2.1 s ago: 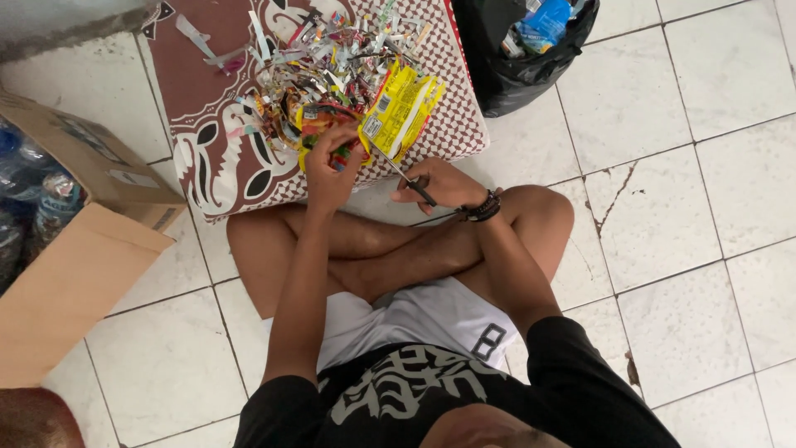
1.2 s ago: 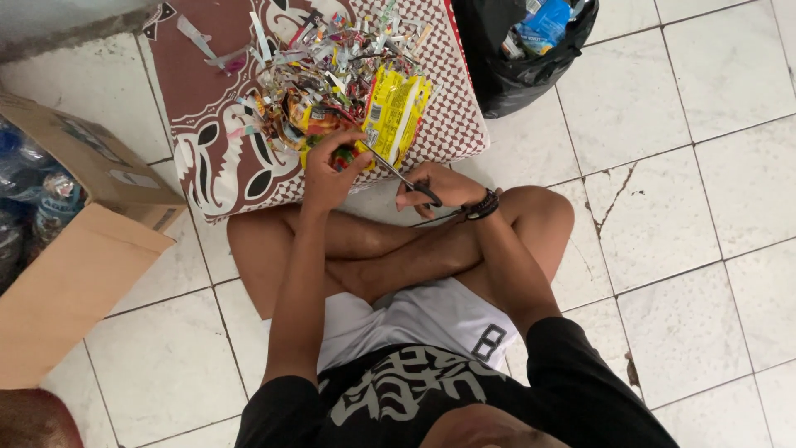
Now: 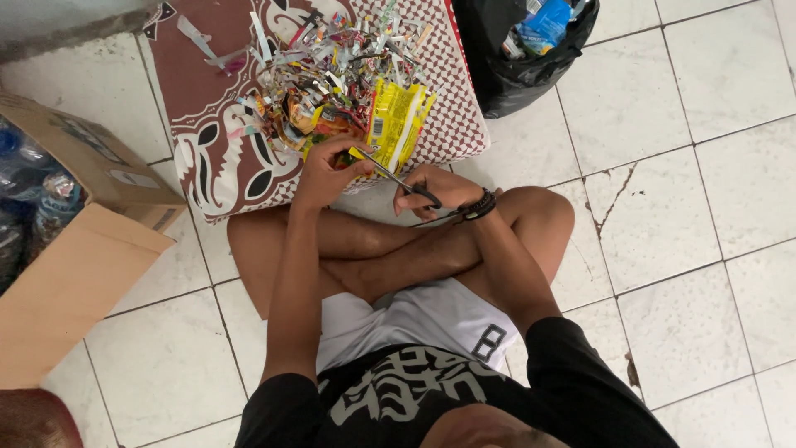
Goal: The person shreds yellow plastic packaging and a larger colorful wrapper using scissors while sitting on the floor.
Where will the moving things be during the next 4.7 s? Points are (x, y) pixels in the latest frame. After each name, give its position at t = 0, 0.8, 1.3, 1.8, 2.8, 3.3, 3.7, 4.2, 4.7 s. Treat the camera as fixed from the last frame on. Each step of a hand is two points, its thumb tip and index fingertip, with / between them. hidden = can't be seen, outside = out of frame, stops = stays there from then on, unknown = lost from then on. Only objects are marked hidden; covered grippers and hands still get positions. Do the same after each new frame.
black-handled scissors: (400, 182) (407, 175) (421, 142) (436, 129) (468, 127) (469, 131) (461, 136) (450, 139) (413, 153)
yellow plastic packaging with barcode: (397, 124) (398, 117) (391, 119) (400, 115) (417, 110) (415, 107) (413, 105) (407, 105) (406, 113)
left hand: (375, 161)/(371, 150) (367, 150)/(365, 141) (362, 148)/(352, 124) (367, 153)/(364, 136) (364, 148)/(360, 136) (366, 150)/(360, 140) (365, 153)/(358, 142) (367, 156)/(365, 146) (367, 151)/(367, 147)
right hand: (394, 205)/(397, 215) (402, 202)/(416, 209) (392, 160)/(401, 146) (388, 148)/(403, 142) (414, 136)/(432, 130) (420, 135)/(437, 131) (426, 135)/(438, 133) (419, 137)/(433, 135) (390, 164)/(413, 148)

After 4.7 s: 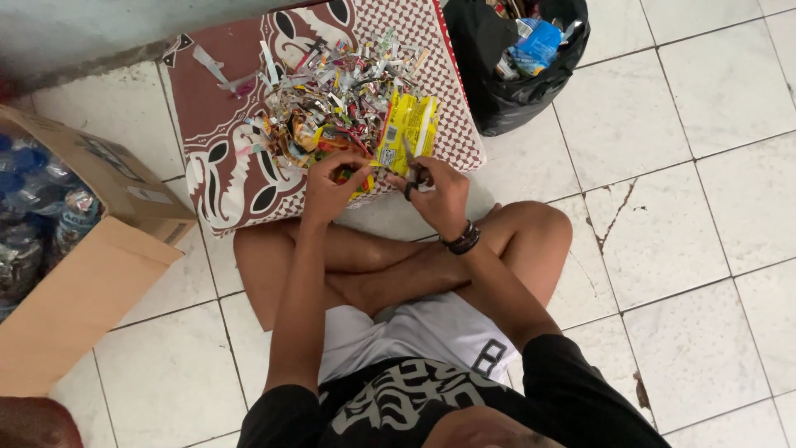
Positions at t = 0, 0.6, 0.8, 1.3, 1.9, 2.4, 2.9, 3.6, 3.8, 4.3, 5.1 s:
black-handled scissors: (413, 167) (382, 172) (381, 171) (378, 171) (378, 167) (376, 167) (392, 158) (405, 199) (408, 200) (409, 193) (413, 178)
yellow plastic packaging with barcode: (407, 129) (407, 131) (405, 128) (401, 125) (396, 121) (395, 119) (397, 111) (396, 115) stops
left hand: (370, 165)/(369, 161) (367, 168)/(372, 163) (366, 169)/(370, 166) (372, 172)/(371, 173) (372, 173)/(375, 170) (373, 175)/(369, 173) (368, 170)/(365, 160) (366, 161)/(350, 154) (369, 163)/(352, 155) (381, 173)/(359, 151) (371, 164)/(361, 152)
right hand: (391, 177)/(413, 162) (384, 179)/(387, 166) (390, 183)/(387, 166) (390, 179)/(387, 163) (393, 177)/(391, 156) (396, 179)/(391, 157) (402, 171)/(401, 151) (391, 210)/(408, 221) (392, 208)/(412, 224) (402, 206)/(412, 220) (415, 194)/(416, 212)

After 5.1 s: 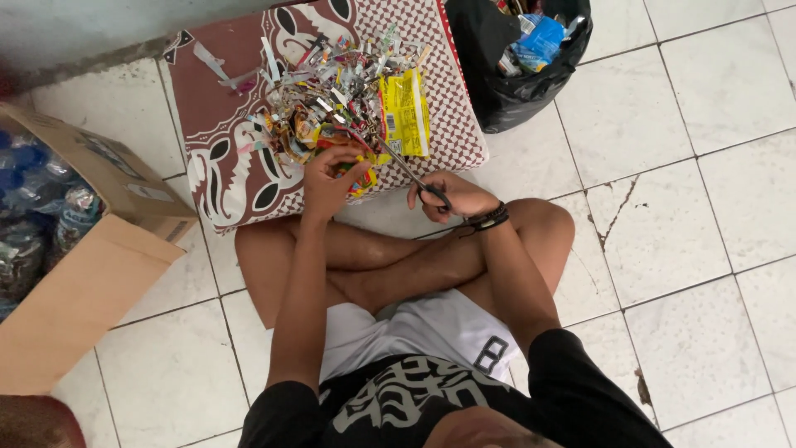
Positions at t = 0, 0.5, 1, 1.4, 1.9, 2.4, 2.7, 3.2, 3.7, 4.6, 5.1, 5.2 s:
black-handled scissors: (413, 175) (424, 166) (436, 154) (432, 159) (411, 156) (430, 132) (424, 138) (438, 120) (461, 100) (356, 189) (364, 186) (367, 183)
large colorful wrapper: (347, 163) (340, 150) (312, 127) (328, 124) (344, 121) (333, 135) (325, 150) (316, 135) (345, 61) (275, 112) (269, 123) (276, 118)
left hand: (371, 161)/(361, 149) (352, 149)/(348, 135) (295, 123)/(292, 112) (308, 112)/(307, 100) (312, 124)/(307, 112) (279, 148)/(261, 122) (277, 168)/(249, 147) (264, 145)/(224, 120) (272, 77)/(216, 44) (313, 124)/(292, 116) (312, 136)/(285, 130) (323, 135)/(303, 126)
right hand: (416, 191)/(416, 209) (430, 178)/(412, 189) (433, 168)/(414, 169) (427, 175)/(407, 180) (387, 177)/(371, 161) (370, 138)/(396, 132) (365, 148)/(388, 136) (375, 133)/(397, 118) (399, 105)/(419, 102) (340, 207)/(356, 221) (359, 194)/(355, 221) (362, 190)/(356, 217)

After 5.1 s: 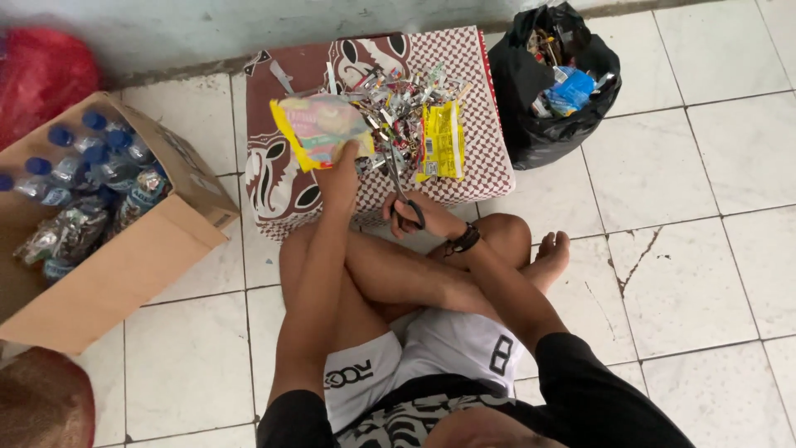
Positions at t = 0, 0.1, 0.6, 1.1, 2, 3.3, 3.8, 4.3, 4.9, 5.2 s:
black-handled scissors: (399, 190) (402, 188) (392, 197) (399, 194) (401, 182) (404, 168) (408, 170) (411, 167) (419, 166) (419, 166)
large colorful wrapper: (322, 129) (328, 126) (330, 135) (342, 146) (340, 146) (341, 148) (345, 149) (355, 150) (356, 149) (361, 146)
left hand: (357, 145)/(334, 138) (367, 145)/(350, 136) (358, 146)/(352, 137) (361, 146)/(343, 137) (361, 160)/(358, 148) (374, 168)/(366, 148) (374, 175)/(367, 151) (384, 174)/(375, 200) (386, 179)/(368, 205) (395, 168)/(381, 191)
right hand: (394, 196)/(386, 222) (397, 192)/(388, 218) (380, 200)/(384, 228) (386, 198)/(384, 219) (388, 187)/(392, 214) (391, 170)/(417, 215) (398, 169)/(417, 215) (405, 168)/(401, 206) (420, 163)/(404, 200) (415, 164)/(401, 196)

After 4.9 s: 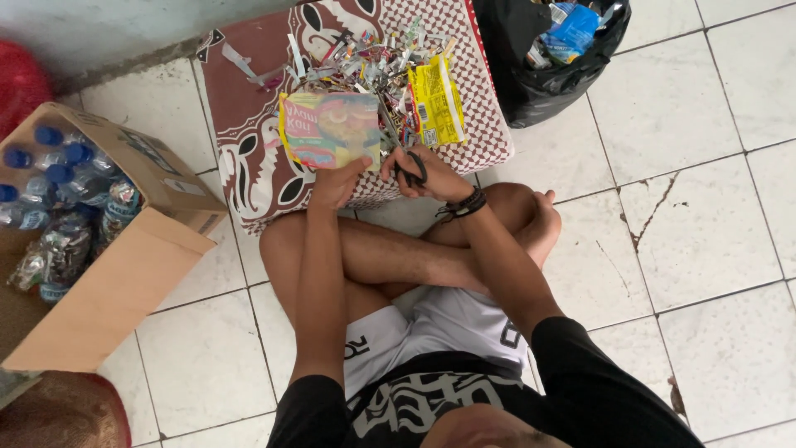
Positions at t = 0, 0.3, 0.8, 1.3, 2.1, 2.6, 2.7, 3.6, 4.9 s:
black-handled scissors: (398, 146) (399, 145) (396, 149) (381, 167) (385, 166) (385, 168) (384, 168) (385, 156) (389, 154)
large colorful wrapper: (330, 131) (331, 130) (320, 124) (299, 119) (314, 123) (315, 130) (313, 134) (328, 130) (310, 121)
left hand: (367, 160)/(352, 191) (374, 150)/(361, 178) (356, 141)/(351, 117) (337, 140)/(336, 136) (354, 148)/(352, 140) (355, 140)/(361, 148) (355, 140)/(356, 141) (371, 153)/(371, 153) (353, 142)/(353, 138)
right hand: (398, 143)/(387, 185) (393, 144)/(384, 180) (389, 144)/(390, 191) (366, 185)/(397, 209) (371, 184)/(384, 203) (374, 190)/(388, 206) (373, 189)/(392, 207) (374, 159)/(402, 206) (374, 164)/(392, 194)

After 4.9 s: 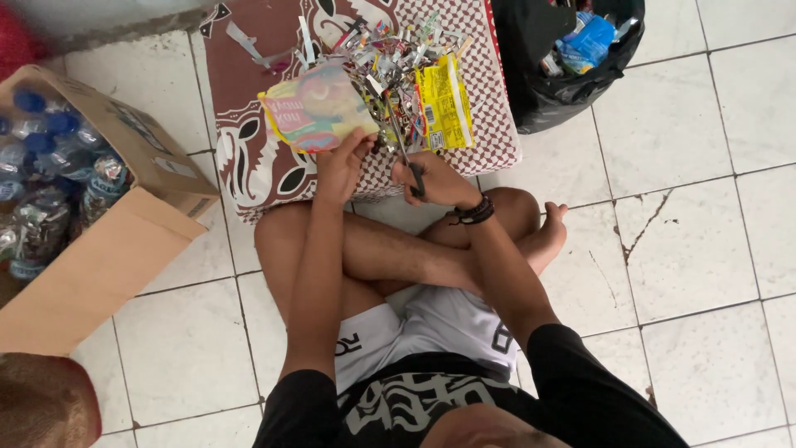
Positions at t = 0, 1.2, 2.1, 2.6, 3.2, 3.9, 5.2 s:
black-handled scissors: (403, 151) (395, 160) (394, 165) (398, 160) (411, 151) (406, 152) (412, 144)
large colorful wrapper: (318, 108) (330, 111) (326, 117) (329, 117) (349, 120) (350, 119) (356, 121)
left hand: (361, 134)/(361, 130) (362, 132)/(361, 130) (369, 135)/(366, 130) (379, 140)/(376, 139) (394, 153)/(387, 151) (384, 151)/(380, 145) (385, 154)/(381, 146)
right hand: (387, 159)/(402, 192) (380, 175)/(389, 198) (381, 178)/(391, 205) (385, 164)/(412, 210) (403, 153)/(399, 195) (403, 157)/(390, 192) (401, 142)/(403, 188)

